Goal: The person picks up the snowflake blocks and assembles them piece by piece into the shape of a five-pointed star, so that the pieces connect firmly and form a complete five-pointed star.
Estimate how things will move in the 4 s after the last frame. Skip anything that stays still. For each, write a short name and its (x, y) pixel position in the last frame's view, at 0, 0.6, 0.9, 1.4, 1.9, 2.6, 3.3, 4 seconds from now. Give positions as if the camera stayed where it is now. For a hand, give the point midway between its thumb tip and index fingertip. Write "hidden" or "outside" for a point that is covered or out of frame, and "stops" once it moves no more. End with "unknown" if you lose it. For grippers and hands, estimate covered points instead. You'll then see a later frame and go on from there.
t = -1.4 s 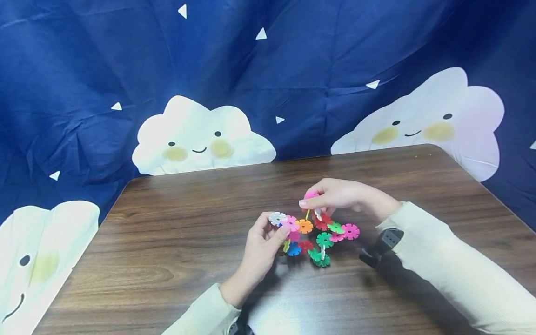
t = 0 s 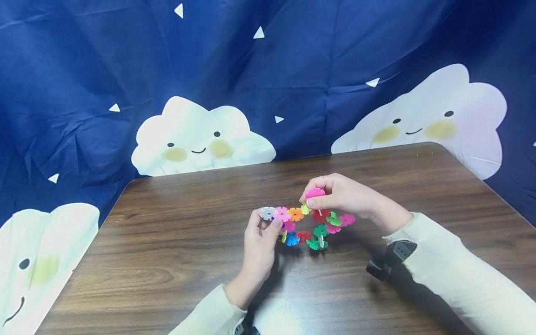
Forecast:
colorful snowflake block star: (306, 222) (306, 227) (306, 229) (305, 230) (304, 229) (306, 233) (308, 236) (302, 218)
left hand: (286, 215) (295, 221) (300, 226) (300, 225) (297, 222) (300, 223) (302, 219) (276, 210)
right hand: (310, 204) (309, 207) (309, 208) (310, 208) (305, 203) (309, 208) (311, 209) (328, 194)

